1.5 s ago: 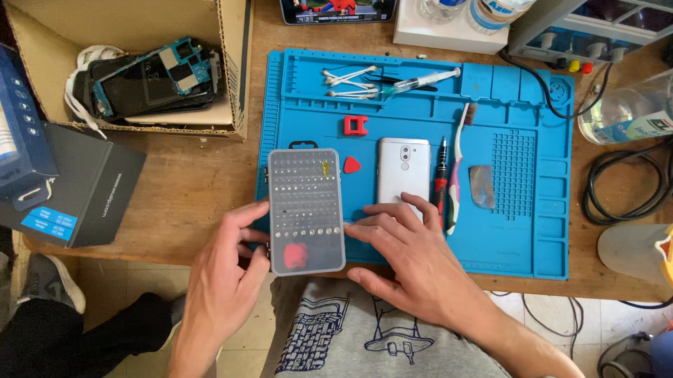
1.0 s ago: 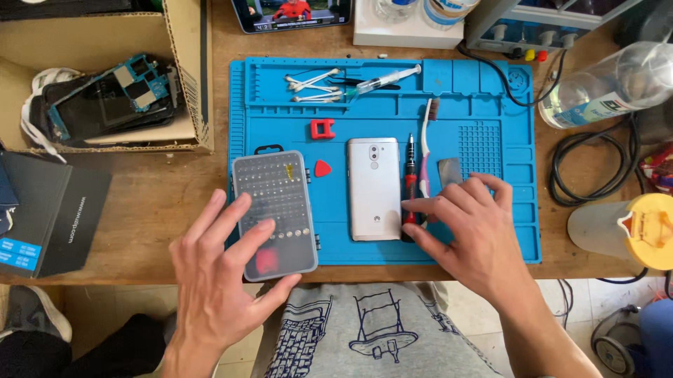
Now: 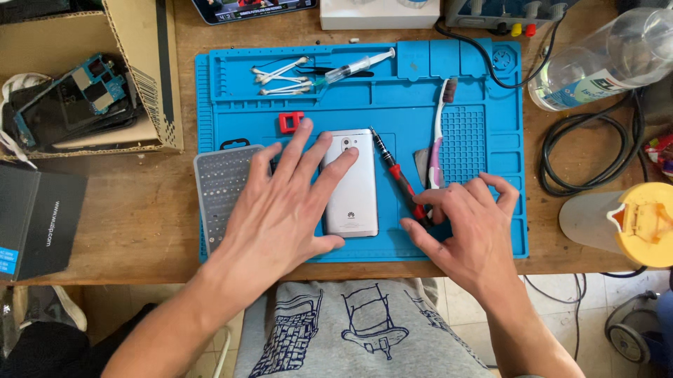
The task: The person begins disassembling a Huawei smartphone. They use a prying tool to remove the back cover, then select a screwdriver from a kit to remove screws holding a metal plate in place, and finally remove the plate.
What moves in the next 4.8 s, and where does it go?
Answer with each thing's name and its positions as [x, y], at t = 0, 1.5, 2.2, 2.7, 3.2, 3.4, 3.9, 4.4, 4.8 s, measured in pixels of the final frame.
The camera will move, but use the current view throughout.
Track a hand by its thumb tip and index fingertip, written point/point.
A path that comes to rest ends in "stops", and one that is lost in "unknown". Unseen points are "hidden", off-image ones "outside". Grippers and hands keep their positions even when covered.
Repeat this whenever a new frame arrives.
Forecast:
Huawei smartphone: [350, 183] [347, 235] [379, 244] [337, 221] [345, 213] [343, 211] [355, 201] [342, 187] [326, 191]
silver phone back cover: [350, 185] hidden hidden hidden hidden hidden hidden [342, 187] [326, 191]
red and black screwdriver: [397, 176] [385, 172] stops
left hand: [339, 243]/[353, 151] [355, 244]/[354, 233] [350, 232]/[350, 156] [307, 187]/[307, 156] [287, 176]/[303, 151] [287, 174]/[298, 146] [308, 190]/[306, 141] [294, 173]/[366, 150] [296, 172]/[341, 136]
right hand: [404, 220]/[421, 204] [344, 242]/[334, 211] [378, 207]/[348, 253] [386, 216]/[302, 228] [386, 193]/[310, 222] [391, 190]/[305, 217] [394, 197]/[318, 200] [355, 238]/[364, 172] [348, 256]/[354, 217]

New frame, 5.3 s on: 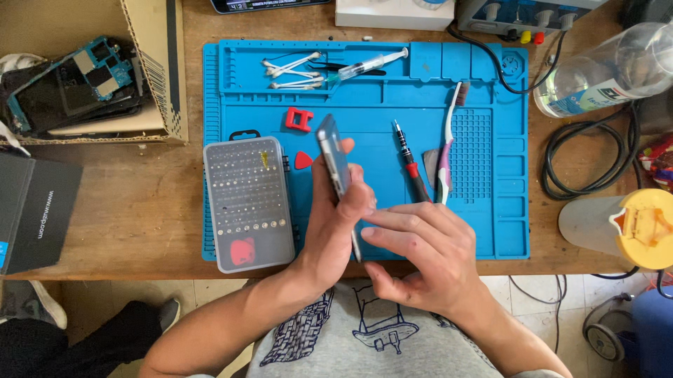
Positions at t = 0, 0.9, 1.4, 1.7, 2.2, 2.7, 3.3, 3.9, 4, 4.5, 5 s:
Huawei smartphone: [340, 187] [339, 183] [329, 188] [325, 184] [335, 198] [335, 203] [333, 204] [338, 210] [338, 210] [335, 214] [321, 215]
silver phone back cover: [343, 187] [342, 183] [355, 178] [368, 169] [405, 174] [402, 179] [398, 179] [425, 168] [420, 168] [412, 171] [401, 175]
left hand: [357, 181]/[352, 147] [364, 181]/[340, 143] [357, 184]/[343, 154] [343, 175]/[354, 148] [348, 190]/[352, 180] [350, 198]/[356, 186] [352, 197]/[357, 184] [281, 183]/[377, 179] [281, 183]/[376, 178] [305, 192]/[360, 183] [295, 225]/[343, 173]
right hand: [365, 261]/[366, 234] [364, 249]/[365, 215] [387, 235]/[390, 199] [405, 231]/[399, 193] [422, 216]/[446, 163] [413, 214]/[444, 150] [404, 217]/[439, 155] [431, 204]/[472, 150] [428, 205]/[469, 152] [420, 209]/[462, 157] [418, 212]/[427, 193]

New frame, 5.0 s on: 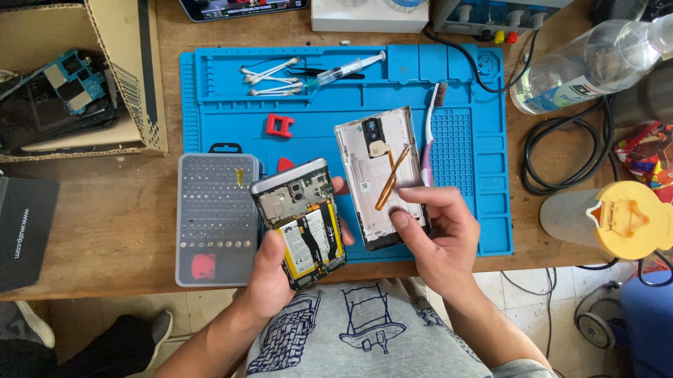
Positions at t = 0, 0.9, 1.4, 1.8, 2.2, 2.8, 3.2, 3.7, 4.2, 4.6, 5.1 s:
Huawei smartphone: [301, 223] [322, 227] [307, 228] [297, 221] [301, 223] [304, 228] [307, 228] [298, 220] stops
silver phone back cover: [383, 177] [381, 178] [375, 183] [429, 152] [401, 138] stops
red and black screwdriver: [386, 175] [386, 175] [386, 175] [386, 175] [386, 175] [386, 175] [386, 175] [386, 175] [413, 197] [418, 207] [403, 218]
left hand: [273, 235]/[323, 178] [324, 253]/[354, 204] [312, 243]/[338, 196] [245, 229]/[322, 190] [245, 229]/[325, 187] [239, 239]/[302, 163] [243, 238]/[305, 164] [259, 233]/[323, 191] [274, 225]/[331, 195] [262, 223]/[326, 191] [264, 225]/[330, 197]
right hand: [400, 214]/[408, 195] [377, 218]/[396, 198] [412, 206]/[432, 180] [463, 171]/[476, 154] [450, 190]/[467, 170] [336, 293]/[346, 247] [337, 278]/[349, 247] [445, 195]/[456, 185] [426, 213]/[446, 212] [485, 218]/[496, 219] [510, 220]/[509, 209]

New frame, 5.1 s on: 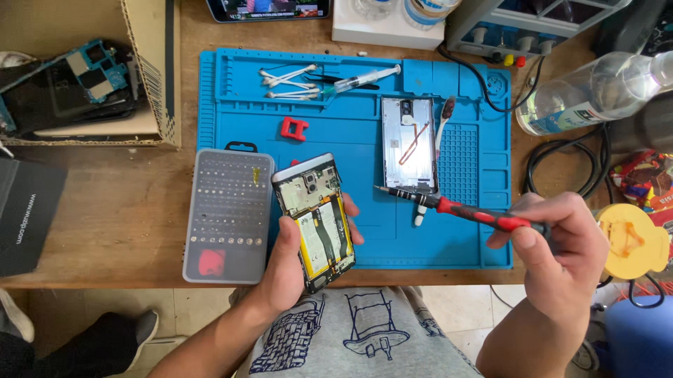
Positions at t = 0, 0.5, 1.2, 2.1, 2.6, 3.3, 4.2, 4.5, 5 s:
Huawei smartphone: [316, 222] [327, 213] [320, 204] [347, 198] [359, 228] [358, 211] [318, 206] [315, 207] [325, 208]
red and black screwdriver: [463, 211] [436, 147] [401, 144] [420, 208] [415, 154] [419, 162] [416, 192] [377, 225] [411, 255]
left hand: [283, 221]/[345, 199] [295, 215]/[359, 201] [286, 203]/[352, 188] [351, 206]/[366, 180] [367, 217]/[380, 194] [366, 213]/[376, 184] [276, 187]/[348, 175] [275, 184]/[335, 160] [333, 203]/[352, 175]
right hand: [519, 231]/[518, 221] [509, 222]/[504, 191] [461, 236]/[476, 208] [464, 273]/[446, 253] [455, 244]/[442, 224] [469, 237]/[448, 227] [470, 204]/[491, 201] [461, 248]/[497, 244] [471, 250]/[507, 246]

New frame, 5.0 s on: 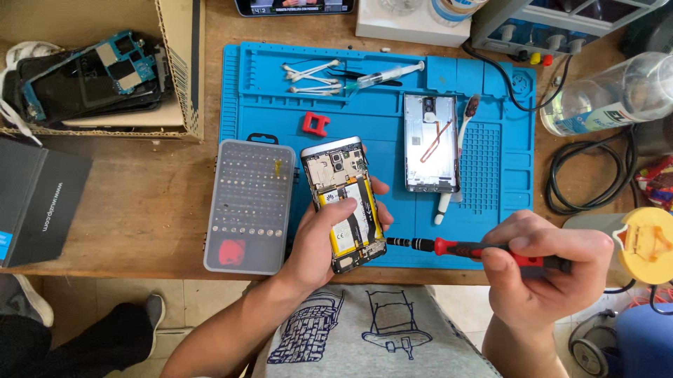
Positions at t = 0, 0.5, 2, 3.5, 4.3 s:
red and black screwdriver: [471, 251] [475, 206] [453, 251] [467, 199] [462, 195]
left hand: [353, 200]/[371, 172] [360, 211]/[371, 171] [332, 188]/[360, 150] [337, 182]/[359, 152] [338, 181]/[359, 149]
right hand: [494, 250]/[531, 248] [518, 182]/[528, 192] [458, 241]/[498, 248] [490, 203]/[546, 184] [486, 203]/[543, 192]

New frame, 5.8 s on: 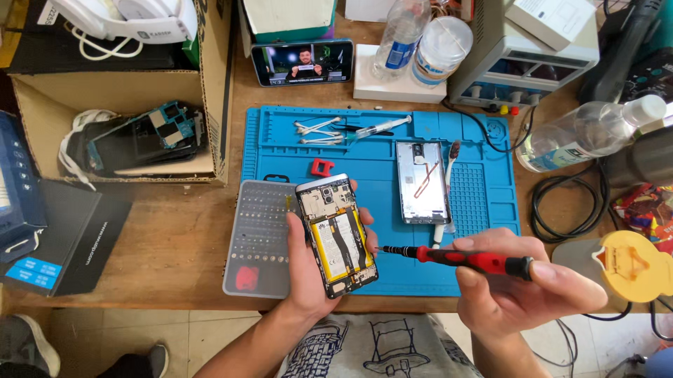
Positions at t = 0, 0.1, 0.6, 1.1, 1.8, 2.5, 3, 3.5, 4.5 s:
Huawei smartphone: [338, 235] [334, 234] [342, 235] [341, 232] [341, 231] [341, 231] [340, 232] [340, 229] [340, 221]
red and black screwdriver: [454, 257] [451, 258] [451, 250] [436, 256] [430, 257] [433, 259] [425, 262] [420, 270] [406, 284]
left hand: [289, 215]/[353, 188] [282, 215]/[348, 186] [306, 210]/[357, 187] [306, 207]/[356, 184] [307, 206]/[355, 186] [308, 207]/[354, 186] [308, 207]/[354, 186] [309, 206]/[355, 185] [311, 202]/[358, 186]
right hand: [469, 270]/[537, 277] [467, 271]/[537, 280] [464, 256]/[531, 257] [443, 262]/[506, 255] [434, 264]/[498, 255] [437, 266]/[501, 258] [434, 270]/[493, 261] [419, 282]/[488, 274] [455, 272]/[465, 281]

